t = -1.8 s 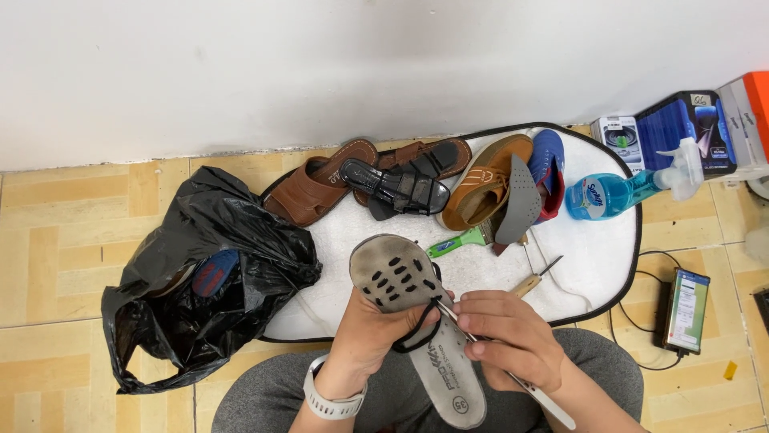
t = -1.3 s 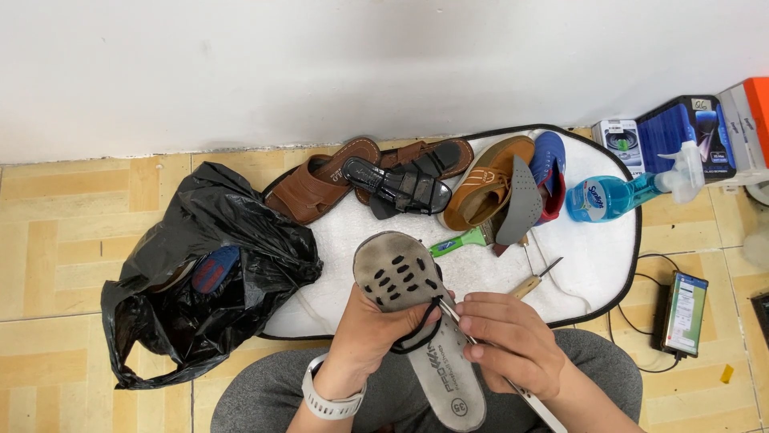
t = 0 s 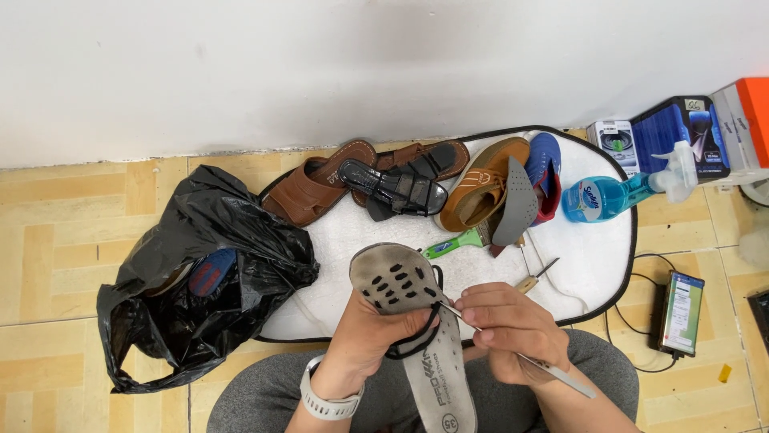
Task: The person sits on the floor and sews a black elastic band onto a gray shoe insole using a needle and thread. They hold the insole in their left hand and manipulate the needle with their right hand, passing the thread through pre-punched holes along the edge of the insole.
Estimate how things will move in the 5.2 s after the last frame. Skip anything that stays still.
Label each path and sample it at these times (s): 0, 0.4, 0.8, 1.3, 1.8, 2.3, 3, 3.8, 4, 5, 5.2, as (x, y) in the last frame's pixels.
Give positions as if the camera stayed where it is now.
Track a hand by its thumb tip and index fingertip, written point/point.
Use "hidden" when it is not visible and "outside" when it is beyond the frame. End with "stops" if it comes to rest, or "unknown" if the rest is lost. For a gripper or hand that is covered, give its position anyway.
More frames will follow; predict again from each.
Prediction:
gray insole with black elastic lacing: (421, 331) (421, 329) (421, 331) (421, 333) (420, 332) (421, 335) (419, 334) (427, 327) (432, 311) stops
metal tweezers: (514, 350) (505, 371) (497, 375) (505, 370) (495, 377) (502, 373) (495, 376) (536, 351) (527, 276) (509, 267) (511, 266)
left hand: (427, 317)/(421, 288) (426, 316)/(421, 288) (427, 316)/(422, 290) (429, 319)/(424, 287) (430, 320)/(423, 284) (430, 321)/(423, 287) (429, 318)/(423, 284) (428, 309)/(418, 274) (428, 297)/(427, 277) (439, 296)/(438, 278) (439, 295)/(437, 276)
right hand: (478, 331)/(484, 335) (465, 351)/(477, 350) (464, 356)/(467, 356) (467, 350)/(478, 350) (464, 360)/(470, 357) (466, 354)/(474, 354) (466, 360)/(470, 359) (498, 333)/(506, 330) (504, 287)/(504, 274) (490, 273)/(488, 263) (490, 273)/(487, 263)

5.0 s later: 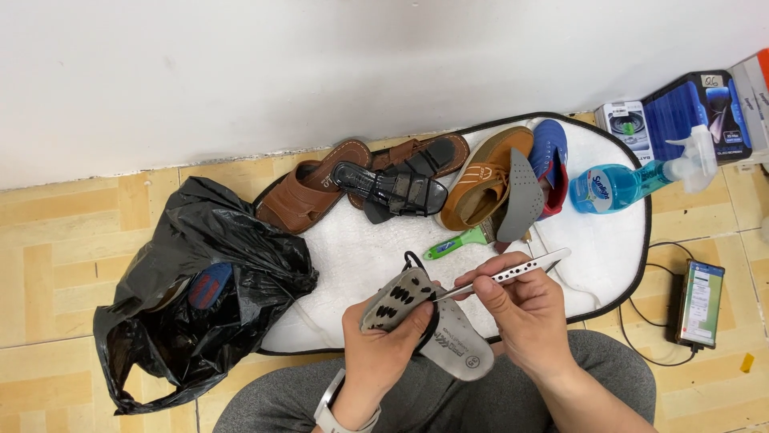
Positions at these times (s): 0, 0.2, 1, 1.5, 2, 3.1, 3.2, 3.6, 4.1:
gray insole with black elastic lacing: (429, 321) (427, 323) (429, 326) (418, 326) (418, 334) stops
metal tweezers: (502, 277) (504, 276) (503, 272) (521, 303) (516, 366) (519, 361) (519, 366) (509, 382) (502, 385)
left hand: (429, 310)/(428, 290) (429, 309)/(427, 288) (433, 313)/(423, 287) (426, 317)/(416, 284) (426, 323)/(417, 292) stops
right hand: (483, 284)/(481, 272) (482, 284)/(479, 272) (485, 280)/(485, 270) (495, 313)/(502, 300) (472, 361)/(473, 353) (481, 352)/(480, 349) (476, 354)/(480, 352) (463, 367)/(467, 363) (463, 370)/(461, 364)

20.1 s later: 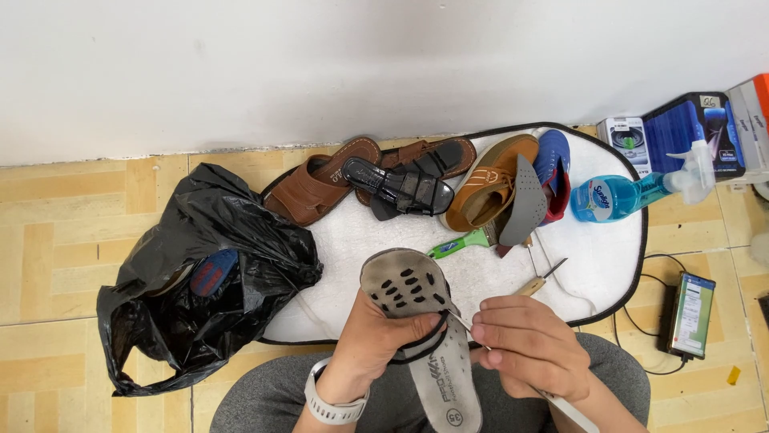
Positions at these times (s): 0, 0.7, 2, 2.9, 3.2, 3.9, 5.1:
metal tweezers: (523, 374) (522, 371) (521, 383) (518, 398) (524, 391) (509, 399) (513, 394)
right hand: (479, 355)/(489, 353) (479, 353)/(489, 352) (479, 361)/(485, 366) (478, 377)/(483, 374) (482, 366)/(487, 369) (471, 384)/(473, 376) (475, 380)/(482, 375)

